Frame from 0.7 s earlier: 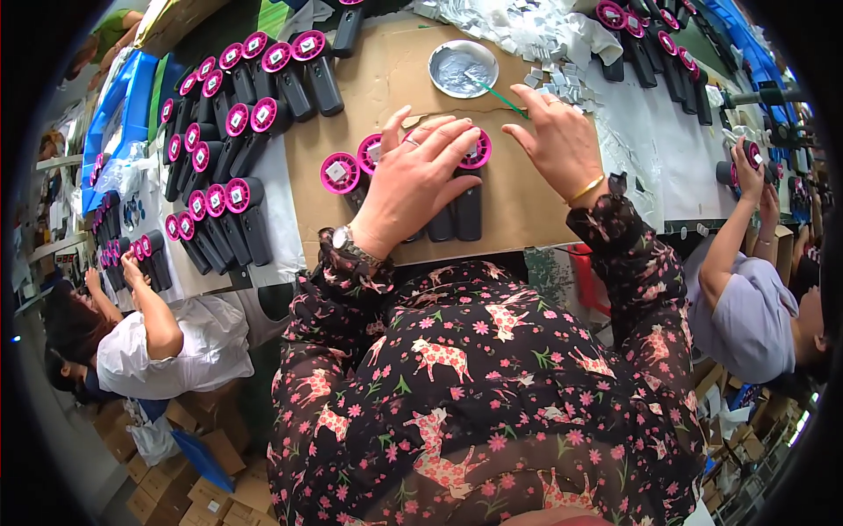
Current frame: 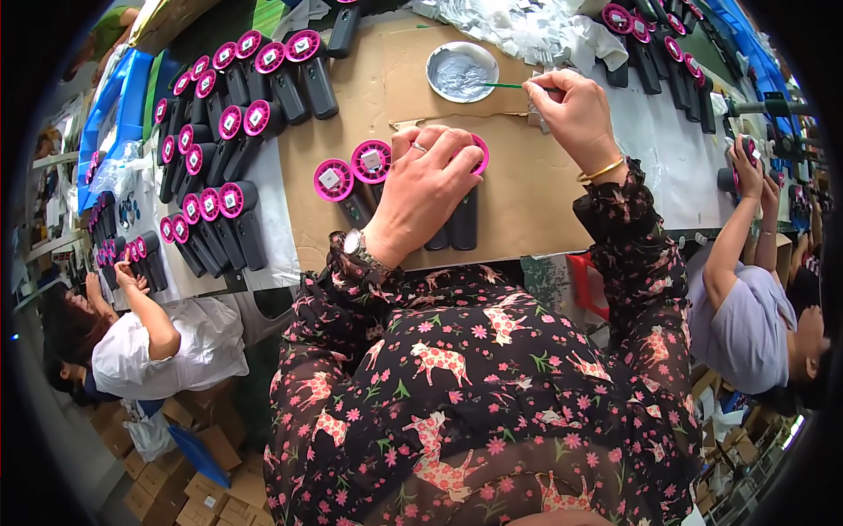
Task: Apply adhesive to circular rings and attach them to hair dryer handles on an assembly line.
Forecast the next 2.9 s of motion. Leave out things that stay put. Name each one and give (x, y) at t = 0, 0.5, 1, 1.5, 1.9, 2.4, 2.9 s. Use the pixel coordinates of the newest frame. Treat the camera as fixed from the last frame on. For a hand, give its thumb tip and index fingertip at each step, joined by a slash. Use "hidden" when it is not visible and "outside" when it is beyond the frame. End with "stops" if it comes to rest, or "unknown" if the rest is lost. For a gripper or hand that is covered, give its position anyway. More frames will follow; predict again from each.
thin green applicator stick: (507, 85) (499, 90) (511, 66) (506, 79) (500, 75) (509, 70) (506, 71)
left hand: (475, 180)/(481, 152) (475, 180)/(477, 164) (470, 181)/(478, 171) (460, 179)/(475, 166) (461, 178)/(470, 165) (455, 180)/(466, 163) (452, 179)/(464, 163)
right hand: (527, 84)/(533, 84) (515, 88)/(515, 92) (538, 73)/(530, 75) (520, 80)/(523, 83) (522, 78)/(519, 79) (531, 73)/(527, 72) (530, 75)/(526, 74)

